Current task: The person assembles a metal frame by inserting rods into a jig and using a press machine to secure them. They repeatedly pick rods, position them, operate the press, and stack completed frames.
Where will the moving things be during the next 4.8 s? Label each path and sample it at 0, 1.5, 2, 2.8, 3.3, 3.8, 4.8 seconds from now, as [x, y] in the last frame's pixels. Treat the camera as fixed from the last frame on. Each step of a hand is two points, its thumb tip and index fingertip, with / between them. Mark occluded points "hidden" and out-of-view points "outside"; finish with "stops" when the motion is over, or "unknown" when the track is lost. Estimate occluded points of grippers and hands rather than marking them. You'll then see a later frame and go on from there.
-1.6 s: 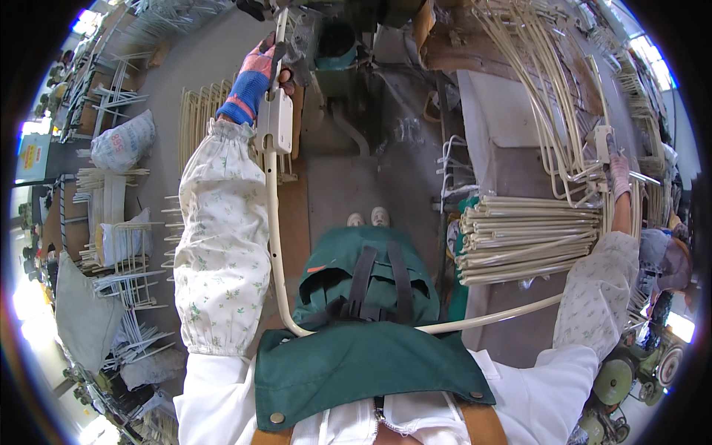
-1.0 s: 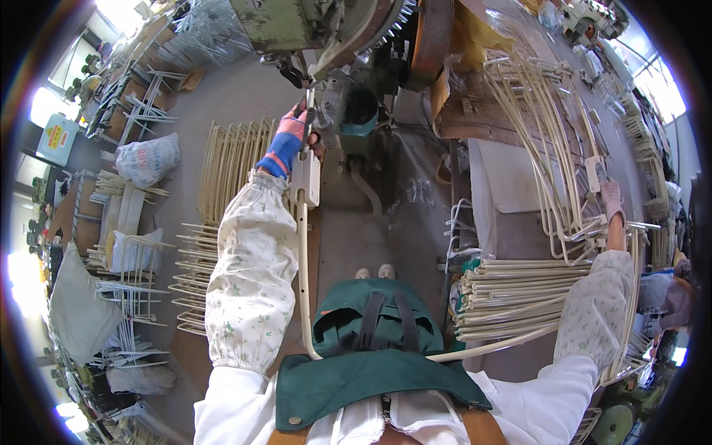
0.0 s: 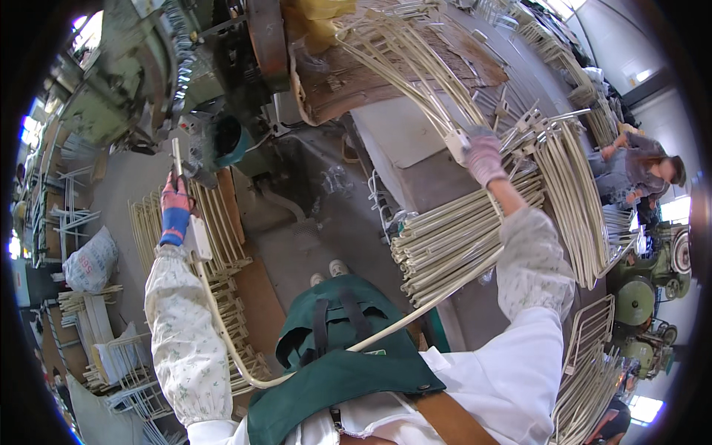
cream U-shaped tube frame with plastic brackets: [395, 327] [248, 316] [284, 333] [410, 306] [425, 316] [417, 348] [422, 340]
straight cream metal rod: hidden [331, 108] [329, 95] [339, 110] [341, 89] [362, 102] [360, 103]
left hand: [182, 176]/[177, 167] [200, 143]/[207, 151] [205, 134]/[217, 135] [207, 133]/[223, 133] [201, 136]/[218, 134] [193, 137]/[207, 144] [196, 271]/[209, 275]
right hand: [465, 156]/[469, 155] [327, 113]/[314, 106] [303, 104]/[298, 102] [477, 93]/[466, 97] [485, 69]/[483, 74] [520, 103]/[520, 112] [525, 107]/[528, 112]

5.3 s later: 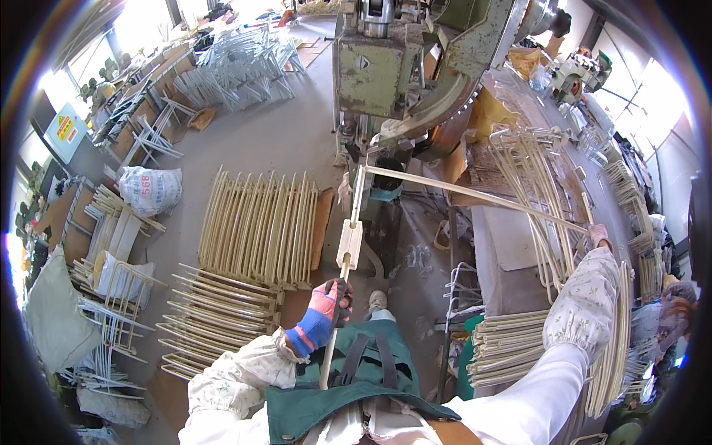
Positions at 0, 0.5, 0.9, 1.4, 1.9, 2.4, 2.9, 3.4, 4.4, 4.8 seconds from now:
cream U-shaped tube frame with plastic brackets: [451, 406] [429, 403] [448, 380] [366, 374] [457, 339] [470, 328] [470, 328] [475, 343] [456, 370] [451, 388]
straight cream metal rod: [486, 197] [498, 191] [497, 174] [484, 168] [480, 160] [489, 156] [489, 156] [487, 162] [493, 176] [487, 190]
straight cream metal rod: hidden hidden hidden hidden hidden [514, 287] [453, 187] [465, 196] [480, 211] [480, 215]
left hand: [344, 278]/[350, 290] [330, 248]/[338, 262] [344, 231]/[351, 241] [348, 230]/[355, 240] [328, 231]/[336, 241] [350, 230]/[348, 212] [338, 172]/[343, 175] [375, 180]/[377, 185] [362, 171]/[372, 179] [356, 166]/[363, 177]
right hand: [589, 228]/[591, 232] [585, 228]/[584, 231] [575, 199]/[579, 205] [556, 182]/[561, 188] [497, 292]/[493, 291] [482, 294]/[479, 287] [465, 202]/[457, 191] [472, 201]/[466, 197] [574, 242]/[569, 239] [563, 248]/[561, 251]

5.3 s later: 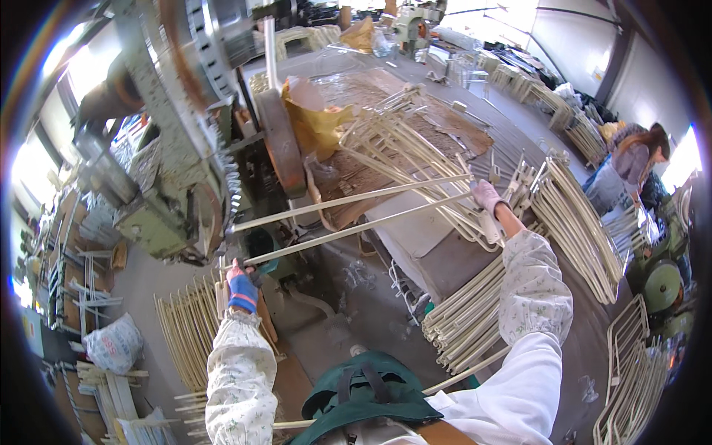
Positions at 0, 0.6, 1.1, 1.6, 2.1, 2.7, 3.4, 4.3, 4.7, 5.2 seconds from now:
cream U-shaped tube frame with plastic brackets: [428, 392] [409, 396] [325, 414] [409, 397] [347, 409] [276, 412] [248, 409] outside outside outside
straight cream metal rod: [356, 198] [367, 184] [374, 169] [389, 164] [428, 181] [441, 273] [404, 318] [412, 307] [413, 306] [396, 342]
straight cream metal rod: [362, 227] [346, 224] [353, 212] [357, 213] [411, 219] [416, 303] [384, 338] [365, 327] [369, 324] [364, 356]
left hand: [233, 255]/[245, 266] [249, 372]/[261, 372] [254, 370]/[270, 380] [251, 374]/[269, 383] [235, 332]/[237, 336] [211, 298]/[208, 301] [213, 286]/[210, 285] [202, 279]/[200, 274] [201, 277]/[200, 271] [253, 312]/[260, 289]
right hand: [474, 188]/[477, 194] [490, 165]/[493, 166] [491, 148]/[494, 147] [500, 154]/[503, 154] [566, 231]/[565, 239] [546, 385]/[543, 388] [489, 438]/[486, 442] [454, 330]/[456, 325] [454, 336]/[454, 332] [373, 364]/[376, 360]

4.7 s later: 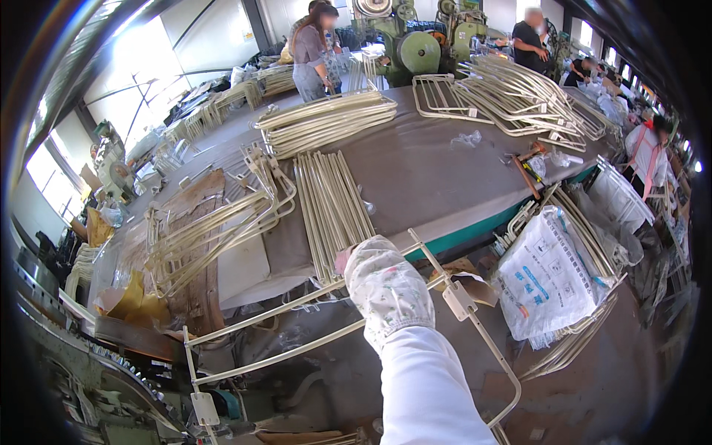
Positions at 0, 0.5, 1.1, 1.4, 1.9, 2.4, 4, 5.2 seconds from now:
cream U-shaped tube frame with plastic brackets: [492, 423] [462, 401] outside outside outside outside outside outside
straight cream metal rod: [306, 298] [295, 312] [357, 324] [303, 318] [268, 337] [263, 325] [300, 279] [292, 275]
straight cream metal rod: [317, 343] [312, 346] [361, 359] [320, 350] [290, 369] [286, 352] [325, 308] [315, 309]
straight cream metal rod: hidden [288, 278] [318, 384] [359, 390] [310, 399] [305, 393] [340, 376] [327, 391]
left hand: outside [257, 435]/[238, 419] [354, 387]/[352, 373] [245, 398]/[252, 391] [225, 420]/[238, 415] [236, 410]/[250, 407] [235, 413]/[247, 415] outside
right hand: [350, 267]/[347, 266] [292, 332]/[285, 328] outside [354, 419]/[346, 403] [353, 390]/[335, 382] [352, 384]/[335, 376] [498, 280]/[498, 280] [521, 255]/[520, 251]

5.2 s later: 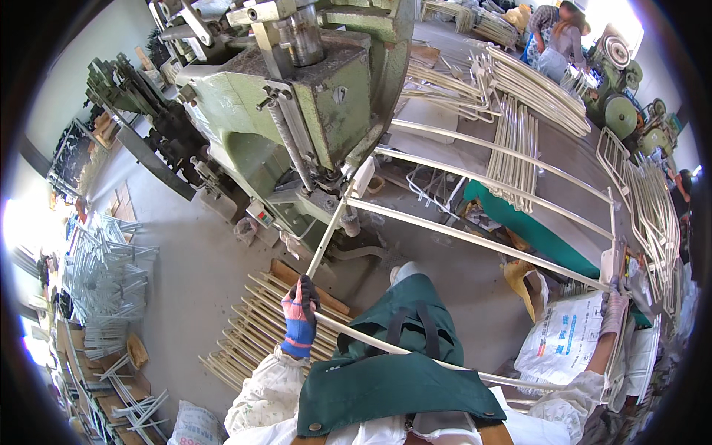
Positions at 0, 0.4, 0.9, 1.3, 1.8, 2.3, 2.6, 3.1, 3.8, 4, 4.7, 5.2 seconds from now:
cream U-shaped tube frame with plastic brackets: [439, 364] [431, 374] [435, 371] [453, 372] [432, 376] [431, 374] [433, 342] [447, 331] [446, 328] [445, 335] [452, 338] [387, 350]
straight cream metal rod: [512, 154] [506, 156] [505, 152] [502, 151] [518, 147] [532, 165] [520, 133] [518, 132] [528, 160] [534, 166] [511, 154] [490, 156]
straight cream metal rod: [503, 187] [498, 190] [499, 188] [493, 185] [511, 182] [521, 193] [514, 165] [510, 159] [517, 184] [522, 190] [502, 183] [471, 192]
straight cream metal rod: [484, 243] [478, 248] [476, 244] [473, 242] [488, 244] [494, 242] [493, 216] [490, 207] [497, 223] [498, 231] [478, 229] [445, 255]
left hand: [303, 281]/[309, 282] [302, 279]/[310, 294] [302, 281]/[313, 288] [302, 282]/[312, 296] [308, 272]/[320, 292] [326, 239]/[334, 252] [316, 221]/[325, 227] [315, 224]/[324, 234] [323, 201]/[321, 194] [328, 195]/[325, 188] [306, 243]/[300, 236] [285, 260]/[282, 254]
right hand: [614, 277]/[613, 277] [608, 287]/[610, 283] [610, 281]/[609, 281] [609, 277]/[607, 278] [620, 292]/[623, 288] [604, 316]/[601, 319] [606, 287]/[604, 288] [609, 263]/[605, 267] [604, 276]/[602, 278] [604, 287]/[601, 288] [580, 275]/[582, 272] [512, 194]/[512, 194]

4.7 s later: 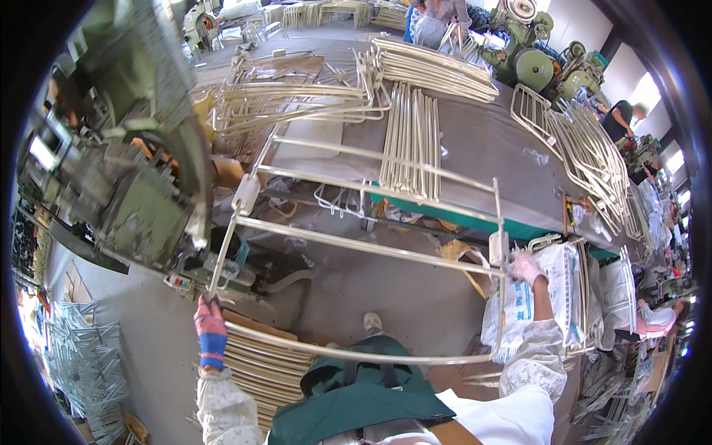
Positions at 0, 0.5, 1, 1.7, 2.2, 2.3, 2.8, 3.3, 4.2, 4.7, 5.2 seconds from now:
cream U-shaped tube frame with plastic brackets: [373, 357] [318, 376] [324, 368] [276, 333] [272, 390] [288, 380] [326, 365] [349, 345] [355, 335] [368, 324] [364, 356]
straight cream metal rod: [387, 158] [374, 163] [374, 161] [296, 160] [271, 255] [309, 241] [354, 182] [386, 164] [370, 167] [386, 156] [403, 165]
straight cream metal rod: [384, 191] [362, 205] [367, 198] [283, 207] [263, 283] [294, 269] [352, 218] [369, 195] [364, 194] [377, 183] [395, 196]
straight cream metal rod: [367, 247] [352, 274] [364, 263] [278, 246] [234, 312] [264, 298] [326, 268] [356, 246] [346, 237] [355, 225] [382, 249]
straight cream metal rod: hidden hidden [424, 114] [398, 177] [338, 311] [366, 306] [361, 294] [378, 260] [351, 262] [354, 256] [376, 293]
left hand: [211, 300]/[206, 294] [201, 318]/[198, 313] [197, 327]/[191, 319] [252, 303]/[231, 293] [227, 352]/[210, 345] [236, 350]/[219, 338] [294, 305]/[287, 293] [223, 285]/[231, 287] [257, 244]/[263, 246] [259, 240]/[265, 244] [299, 271]/[305, 273]
right hand: [513, 255]/[515, 249] [423, 186]/[423, 186] [432, 145]/[426, 141] [324, 244]/[302, 226] [267, 329]/[237, 315] [274, 335]/[247, 321] [339, 302]/[323, 281] [444, 254]/[445, 243] [428, 277]/[427, 272] [503, 272]/[499, 270] [504, 302]/[503, 291]

